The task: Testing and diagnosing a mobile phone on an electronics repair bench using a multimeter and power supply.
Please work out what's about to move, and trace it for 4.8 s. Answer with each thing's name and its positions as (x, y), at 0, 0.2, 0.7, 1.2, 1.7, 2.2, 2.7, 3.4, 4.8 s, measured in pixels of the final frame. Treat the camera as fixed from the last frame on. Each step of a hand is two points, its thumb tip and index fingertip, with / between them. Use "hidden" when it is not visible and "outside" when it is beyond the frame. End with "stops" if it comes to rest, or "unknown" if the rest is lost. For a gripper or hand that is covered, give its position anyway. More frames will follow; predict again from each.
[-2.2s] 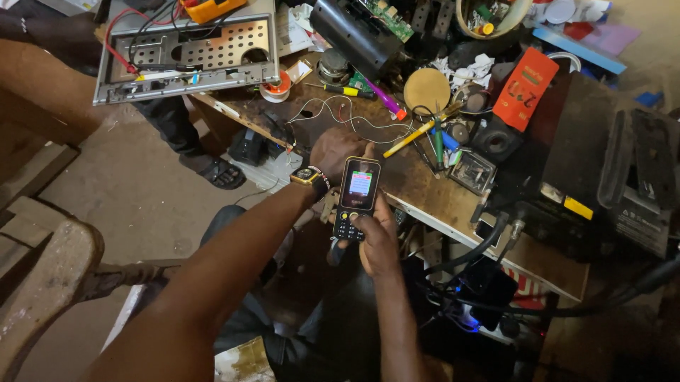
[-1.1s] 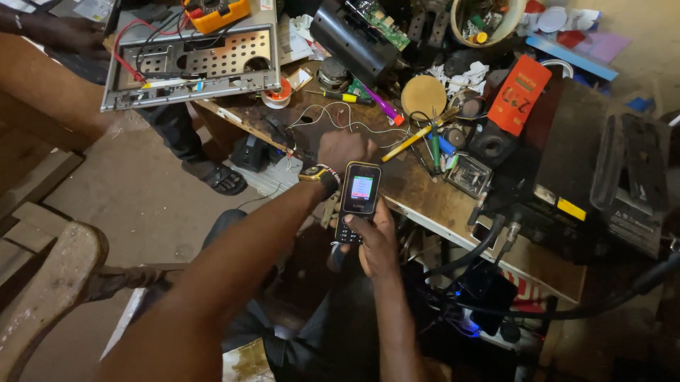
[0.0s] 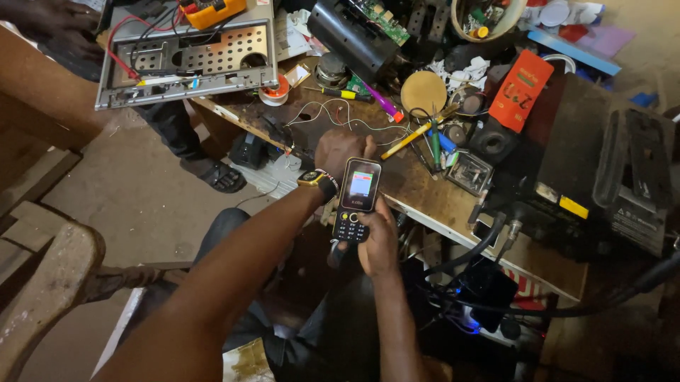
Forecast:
right hand: (355, 212)/(355, 192) (357, 212)/(355, 190) (351, 215)/(352, 196) (347, 217)/(350, 195) (348, 217)/(351, 196) (348, 217)/(350, 198) (349, 217)/(350, 198) (340, 217)/(351, 199) (348, 227)/(349, 200)

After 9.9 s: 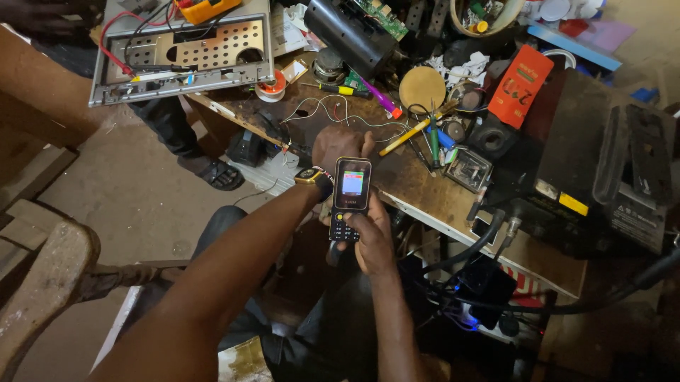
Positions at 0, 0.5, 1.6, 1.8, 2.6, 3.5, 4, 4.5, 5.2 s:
black and gold keypad phone: (351, 198) (352, 198) (352, 197) (352, 197) (352, 198) (349, 199) (350, 198) (350, 199) (358, 187)
right hand: (343, 216)/(345, 194) (345, 217)/(347, 195) (346, 215)/(347, 195) (345, 215)/(348, 194) (346, 216)/(348, 196) (345, 215)/(344, 194) (345, 215)/(345, 194) (345, 217)/(345, 194) (329, 224)/(352, 186)

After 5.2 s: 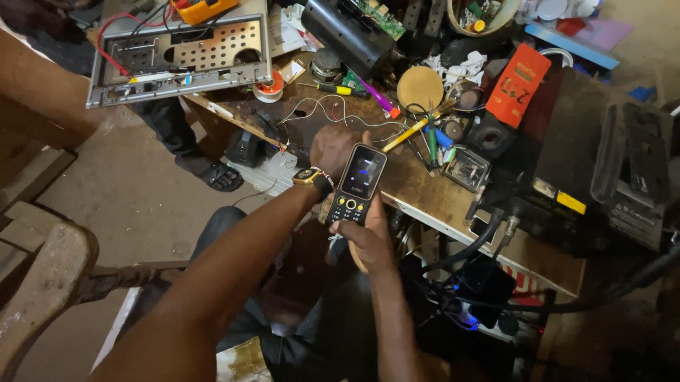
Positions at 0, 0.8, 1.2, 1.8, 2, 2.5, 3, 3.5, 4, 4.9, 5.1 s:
right hand: (328, 224)/(351, 186) (331, 225)/(352, 188) (331, 224)/(351, 188) (326, 224)/(349, 186) (331, 225)/(352, 190) (332, 224)/(349, 187) (347, 211)/(349, 191) stops

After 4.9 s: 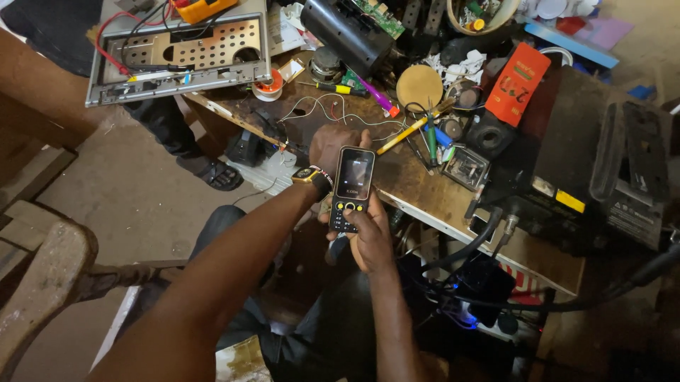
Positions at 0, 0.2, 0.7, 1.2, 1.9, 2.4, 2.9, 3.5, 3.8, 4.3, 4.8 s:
right hand: (344, 209)/(347, 192) (344, 210)/(347, 194) (346, 204)/(346, 194) (349, 209)/(350, 195) (350, 207)/(352, 194) (349, 205)/(352, 192) (351, 205)/(350, 177) (356, 206)/(355, 184) (347, 212)/(351, 186) (344, 212)/(350, 183) (347, 206)/(352, 179)

